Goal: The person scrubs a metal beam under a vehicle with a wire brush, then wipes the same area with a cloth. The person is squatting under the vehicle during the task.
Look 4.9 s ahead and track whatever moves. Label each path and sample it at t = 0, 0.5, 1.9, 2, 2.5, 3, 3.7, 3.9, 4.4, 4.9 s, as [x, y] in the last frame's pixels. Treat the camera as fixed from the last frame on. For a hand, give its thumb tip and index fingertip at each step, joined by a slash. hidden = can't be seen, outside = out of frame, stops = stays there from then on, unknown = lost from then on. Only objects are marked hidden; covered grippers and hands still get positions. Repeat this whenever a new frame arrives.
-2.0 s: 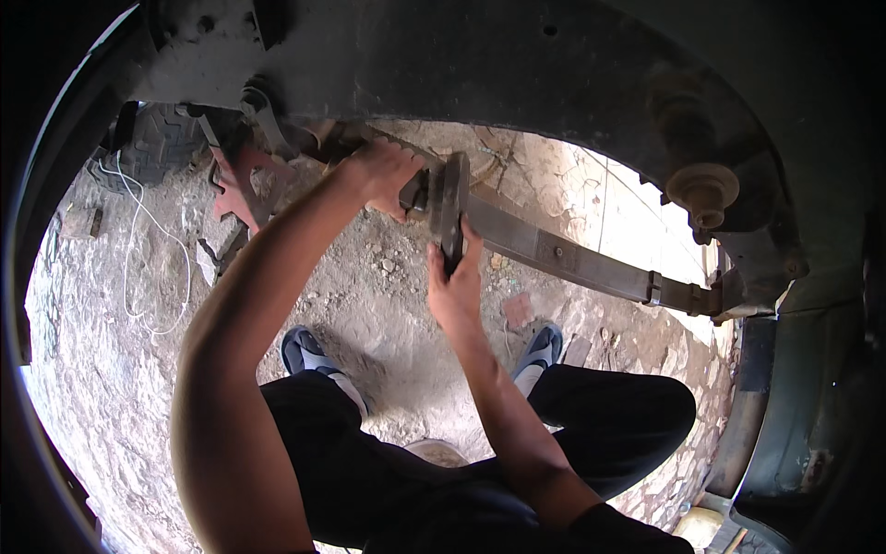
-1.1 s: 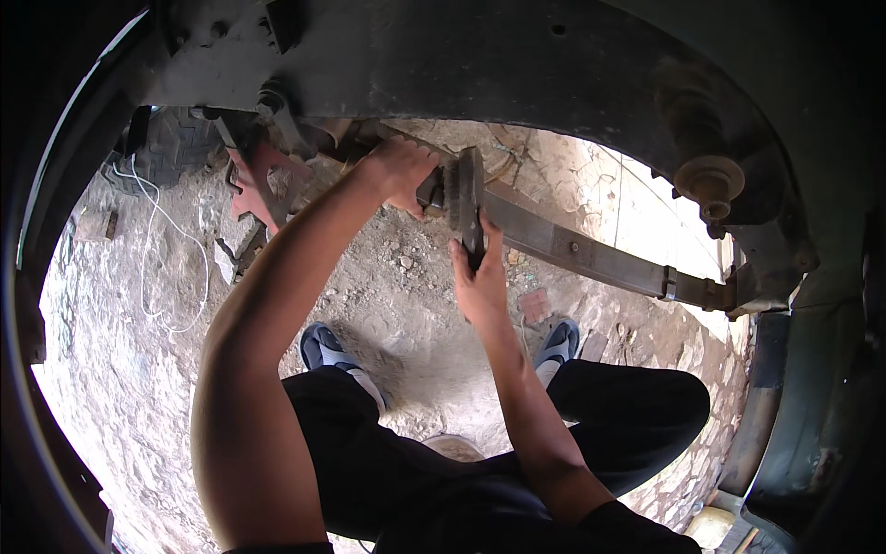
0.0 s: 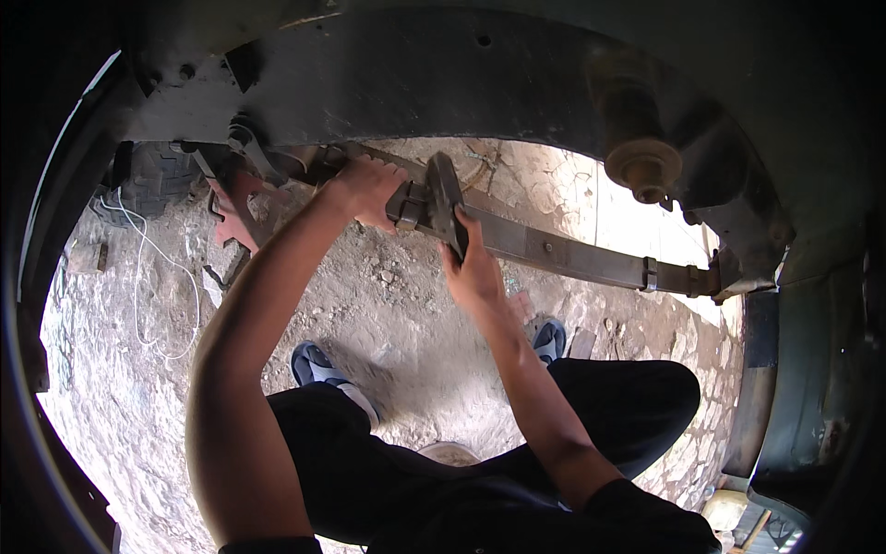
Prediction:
wire brush with dark handle: [448, 215] [444, 214] [431, 227] [430, 224] [436, 219] [433, 227] [440, 230] [434, 259] [447, 248] [445, 248]
right hand: [442, 246]/[460, 211] [437, 245]/[458, 211] [413, 260]/[443, 231] [418, 253]/[448, 222] [418, 248]/[448, 223] [415, 257]/[446, 229] [425, 256]/[452, 228] [418, 280]/[452, 248] [430, 270]/[454, 242] [427, 267]/[451, 242]

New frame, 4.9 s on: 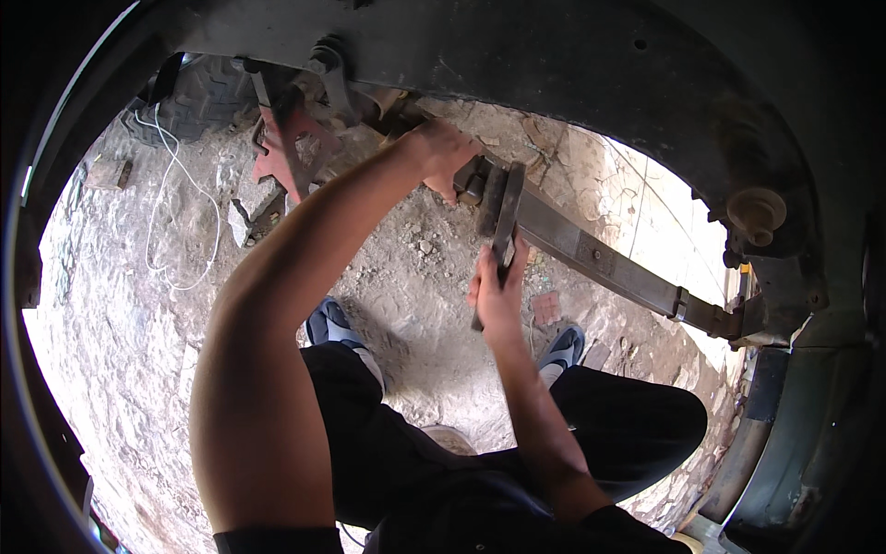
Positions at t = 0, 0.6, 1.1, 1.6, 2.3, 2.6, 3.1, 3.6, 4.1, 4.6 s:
wire brush with dark handle: [504, 231] [503, 244] [513, 228] [508, 219] [507, 255] [514, 195] [496, 212] [494, 215] [497, 230] [498, 235]
right hand: [483, 246]/[510, 226] [489, 267]/[520, 237] [498, 258]/[528, 224] [494, 244]/[524, 210] [494, 273]/[525, 239] [499, 219]/[530, 196] [476, 238]/[512, 213] [474, 242]/[510, 217] [479, 255]/[517, 232] [476, 258]/[514, 234]

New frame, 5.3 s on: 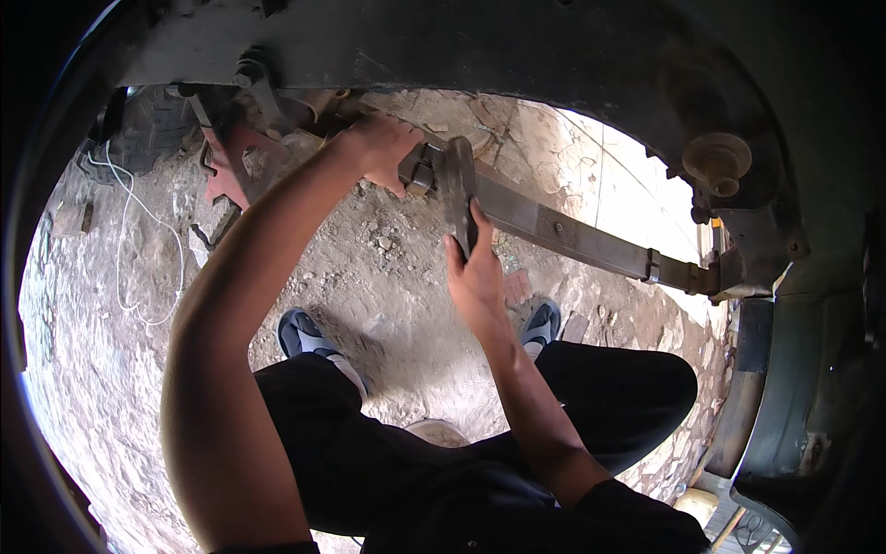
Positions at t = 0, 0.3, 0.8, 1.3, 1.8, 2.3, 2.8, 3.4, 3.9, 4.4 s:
wire brush with dark handle: [462, 208] [460, 201] [463, 192] [455, 191] [454, 185] [455, 186] [459, 176] [456, 200] [453, 199] [460, 215]
right hand: [448, 240]/[479, 205] [447, 228]/[476, 194] [450, 213]/[477, 187] [438, 213]/[472, 186] [438, 205]/[471, 182] [437, 207]/[469, 184] [439, 191]/[478, 169] [438, 218]/[466, 197] [434, 214]/[460, 193] [444, 230]/[462, 212]

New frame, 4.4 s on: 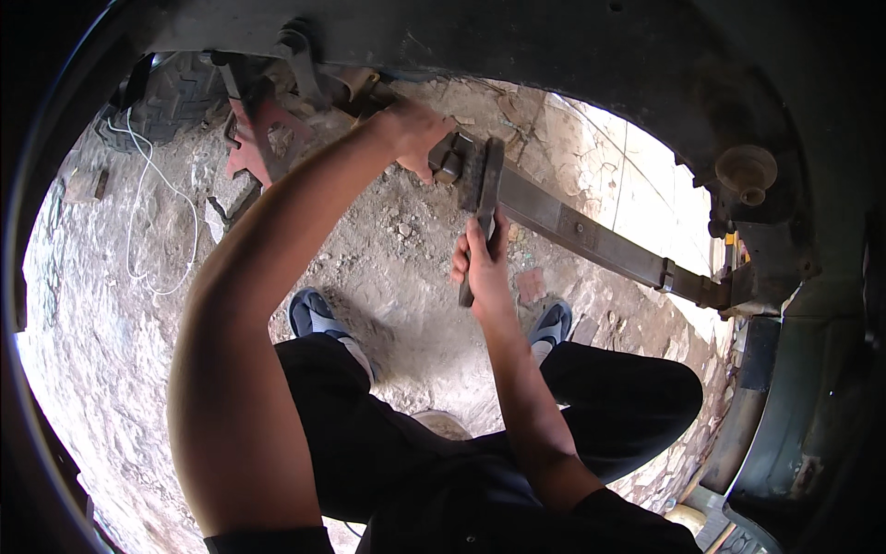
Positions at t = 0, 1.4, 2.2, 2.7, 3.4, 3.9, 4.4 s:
wire brush with dark handle: [486, 206] [489, 207] [477, 202] [480, 211] [486, 185] [479, 199] [478, 204]
right hand: [470, 220]/[487, 205] [485, 217]/[505, 186] [462, 217]/[496, 187] [463, 225]/[497, 195] [473, 197]/[504, 169] [465, 212]/[498, 186] [461, 219]/[495, 193]

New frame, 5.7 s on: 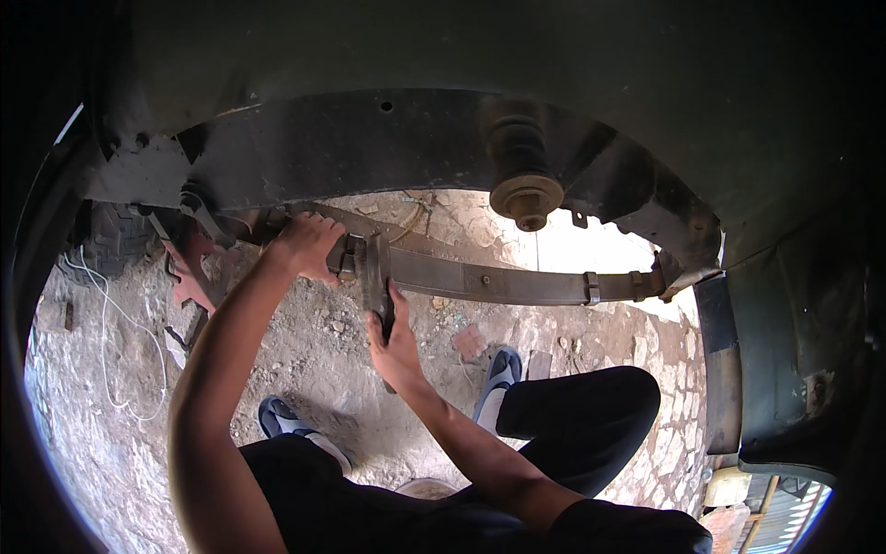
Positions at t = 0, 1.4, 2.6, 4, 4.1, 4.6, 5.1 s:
wire brush with dark handle: [379, 296] [380, 282] [379, 307] [381, 276] [382, 279] [381, 284] [379, 267]
right hand: [372, 316]/[393, 285] [372, 305]/[393, 269] [372, 324]/[395, 289] [370, 297]/[393, 260] [371, 300]/[395, 264] [372, 298]/[395, 265] [372, 283]/[391, 250]

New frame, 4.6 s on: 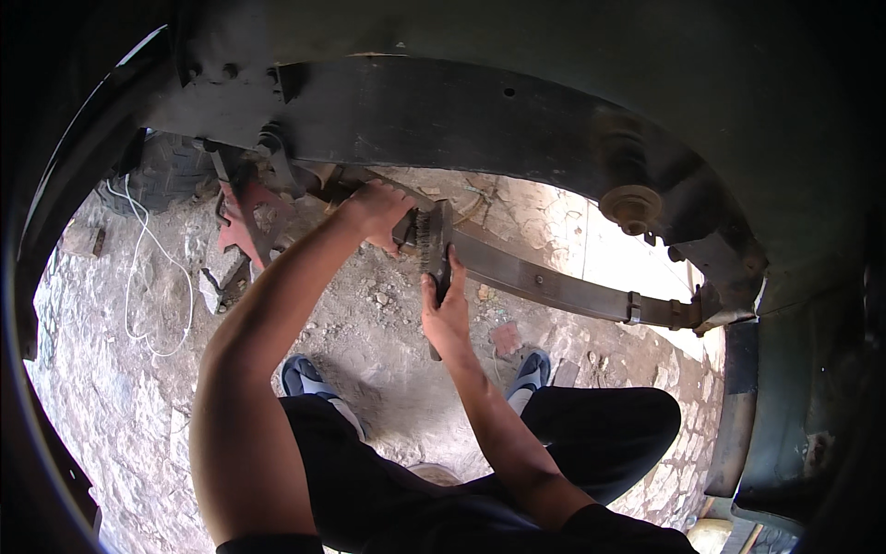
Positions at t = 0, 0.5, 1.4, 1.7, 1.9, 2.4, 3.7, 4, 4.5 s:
wire brush with dark handle: [439, 265] [440, 248] [455, 276] [453, 276] [450, 272] [443, 285] [450, 280] [456, 252] [459, 246]
left hand: [390, 257]/[402, 206] [392, 258]/[403, 205] [393, 256]/[404, 203] [392, 258]/[404, 204] [391, 257]/[402, 203] [392, 255]/[404, 203] [393, 260]/[410, 204] [398, 243]/[425, 171] [434, 244]/[454, 207]
right hand: [427, 277]/[455, 250] [430, 263]/[455, 234] [445, 296]/[465, 260] [448, 300]/[465, 265] [445, 298]/[462, 262] [433, 308]/[455, 269] [440, 293]/[463, 258] [452, 273]/[466, 237] [467, 262]/[454, 218]

